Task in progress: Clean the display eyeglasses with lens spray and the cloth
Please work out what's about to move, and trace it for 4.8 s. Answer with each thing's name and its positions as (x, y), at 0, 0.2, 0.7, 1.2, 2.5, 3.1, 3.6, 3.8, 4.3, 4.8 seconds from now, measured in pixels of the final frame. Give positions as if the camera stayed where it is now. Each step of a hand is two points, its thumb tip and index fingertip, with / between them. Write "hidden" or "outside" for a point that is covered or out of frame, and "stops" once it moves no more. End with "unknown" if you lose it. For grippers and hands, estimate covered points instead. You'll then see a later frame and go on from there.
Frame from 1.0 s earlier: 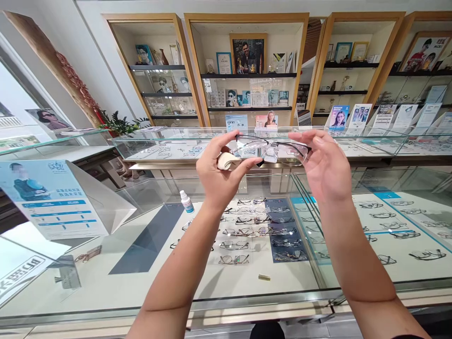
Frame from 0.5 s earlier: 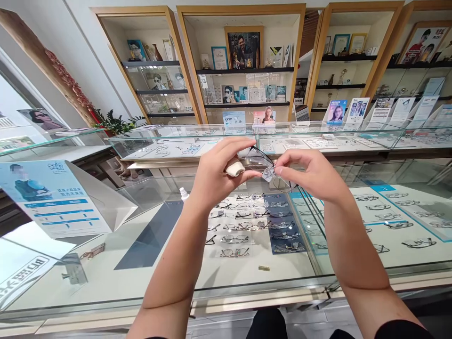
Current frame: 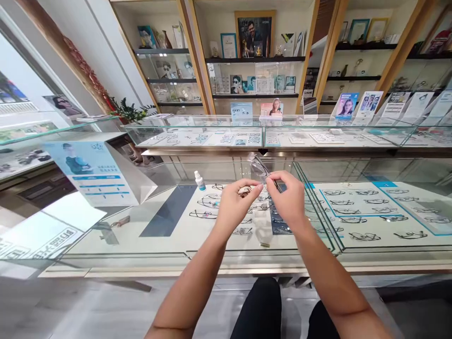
dark-framed eyeglasses: (261, 171) (254, 197) (255, 197) (258, 212) hidden hidden hidden hidden hidden hidden
thin gold round-rimmed eyeglasses: hidden hidden hidden hidden (253, 167) (252, 171) (255, 168) (258, 170) (263, 171) (258, 169)
beige cleaning cloth: (244, 190) (240, 213) (238, 203) (257, 213) (240, 182) (245, 183) (246, 179) (247, 181) (249, 182) (240, 177)
left hand: (265, 186)/(262, 190) (262, 204)/(259, 206) (251, 205)/(250, 210) (256, 216)/(258, 217) (254, 173)/(251, 176) (256, 175)/(253, 178) (255, 176)/(254, 179) (257, 178)/(255, 181) (261, 180)/(258, 184) (250, 173)/(248, 177)
right hand: (270, 180)/(267, 183) (261, 204)/(258, 206) (281, 178)/(294, 191) (283, 178)/(295, 189) (256, 176)/(257, 178) (256, 175)/(257, 180) (275, 168)/(274, 169) (277, 168)/(282, 164) (265, 177)/(270, 167) (271, 184)/(269, 172)

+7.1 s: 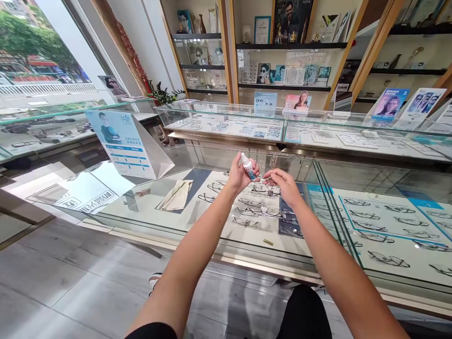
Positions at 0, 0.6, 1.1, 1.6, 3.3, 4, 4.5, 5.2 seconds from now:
thin gold round-rimmed eyeglasses: (271, 171) (265, 172) (278, 165) (281, 168) (282, 170) (279, 167) (285, 163) (282, 161)
beige cleaning cloth: (175, 195) (175, 195) (175, 195) (175, 195) (165, 198) (264, 169) (271, 182) (273, 182)
small white lens spray bottle: (248, 167) (256, 170) (261, 173) (215, 160) (212, 166) stops
left hand: (242, 150)/(252, 169) (259, 163)/(260, 173) (268, 171)/(261, 179) (220, 165)/(217, 160) (166, 178)/(164, 180) (264, 158)/(257, 160) (273, 168)/(264, 171) (276, 169)/(268, 166)
right hand: (269, 173)/(266, 179) (266, 175)/(262, 182) (278, 167)/(273, 170) (281, 167)/(277, 169) (281, 169)/(275, 172) (278, 169)/(272, 174) (286, 165)/(280, 168) (281, 165)/(276, 167)

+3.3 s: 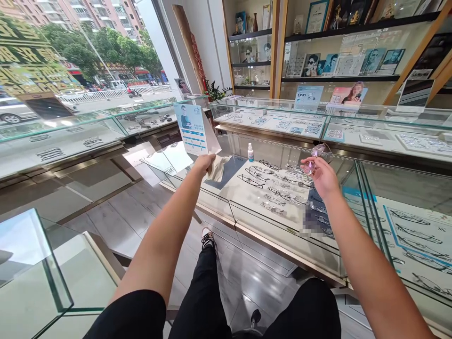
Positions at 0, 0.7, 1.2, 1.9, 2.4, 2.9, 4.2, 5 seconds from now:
beige cleaning cloth: (216, 169) (297, 156) (303, 168) (304, 167) (304, 167) (308, 165) (308, 166) (304, 165)
left hand: (216, 155)/(215, 156) (299, 147)/(291, 148) (306, 156)/(297, 159) (309, 156)/(302, 155) (315, 162)/(310, 170) (316, 168)/(313, 167) (312, 159)/(310, 169) (313, 158)/(308, 166)

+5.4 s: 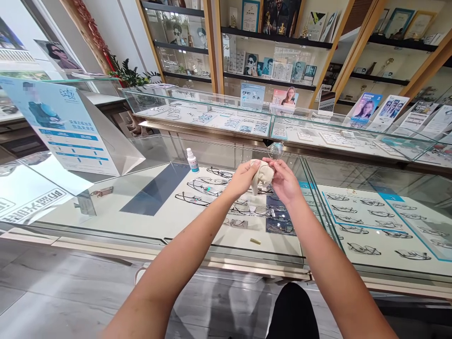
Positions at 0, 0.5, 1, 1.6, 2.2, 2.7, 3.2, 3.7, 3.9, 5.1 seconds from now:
thin gold round-rimmed eyeglasses: (273, 157) (261, 175) (264, 176) (262, 180) (260, 180) (262, 179) (261, 180) (263, 177) (264, 176) (272, 158)
beige cleaning cloth: (262, 175) (254, 170) (257, 169) (255, 174) (253, 176) (255, 175) (255, 177) (255, 178) (257, 176) (237, 168)
left hand: (264, 160)/(264, 172) (257, 155)/(259, 169) (263, 165)/(264, 164) (267, 163)/(260, 168) (261, 158)/(257, 168) (267, 170)/(258, 165) (270, 167)/(260, 167) (260, 159)/(263, 168) (265, 169)/(265, 164) (245, 146)/(241, 157)
right hand: (273, 163)/(272, 166) (262, 174)/(263, 176) (265, 171)/(267, 174) (262, 176)/(260, 177) (259, 178)/(258, 180) (261, 175)/(259, 176) (262, 174)/(261, 179) (264, 173)/(263, 175) (265, 172)/(264, 176) (275, 161)/(275, 167)

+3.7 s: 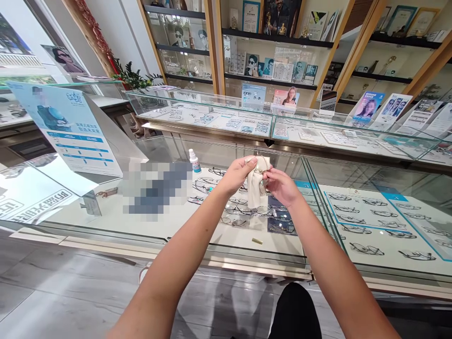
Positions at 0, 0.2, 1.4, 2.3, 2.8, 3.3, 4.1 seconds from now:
thin gold round-rimmed eyeglasses: (264, 177) (265, 176) (273, 158) (262, 160) (261, 153) (265, 153) (267, 151)
beige cleaning cloth: (256, 178) (258, 176) (238, 168) (246, 167) (235, 162) stops
left hand: (261, 159)/(265, 168) (266, 169)/(266, 164) (246, 147)/(243, 157) (269, 170)/(260, 149) (258, 156)/(241, 143) (261, 158)/(244, 144) (259, 159)/(244, 148)
right hand: (265, 173)/(264, 175) (266, 172)/(265, 176) (276, 161)/(276, 166) (277, 164)/(273, 166) (270, 166)/(283, 151) (274, 163)/(284, 151) (277, 163)/(289, 145)

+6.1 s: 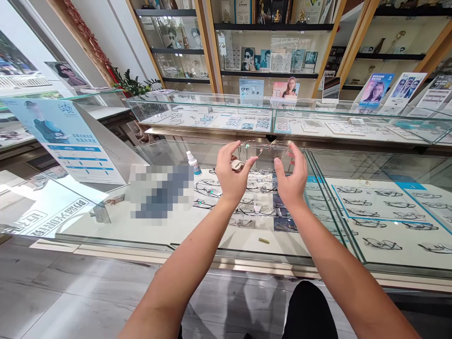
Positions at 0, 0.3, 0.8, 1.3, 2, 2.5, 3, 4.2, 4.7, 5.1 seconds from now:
thin gold round-rimmed eyeglasses: (263, 149) (262, 148) (257, 147) (258, 150) (259, 150) (261, 151) (262, 153) (265, 162) (268, 152) (261, 155)
beige cleaning cloth: (237, 165) (235, 164) (232, 162) (236, 167) (234, 163) (236, 161) (238, 163) (245, 166) stops
left hand: (257, 157)/(242, 143) (255, 155)/(238, 139) (253, 153)/(231, 137) (256, 157)/(233, 143) (256, 154)/(235, 141) (257, 156)/(240, 142) (260, 158)/(242, 144) (269, 169)/(257, 148) (270, 163)/(264, 167) (266, 160)/(262, 164)
right hand: (277, 161)/(290, 141) (272, 164)/(291, 138) (267, 168)/(286, 140) (274, 166)/(287, 140) (281, 165)/(289, 140) (290, 157)/(284, 151) (292, 153)/(284, 155) (272, 163)/(270, 165) (276, 159)/(273, 162) (269, 166)/(264, 166)

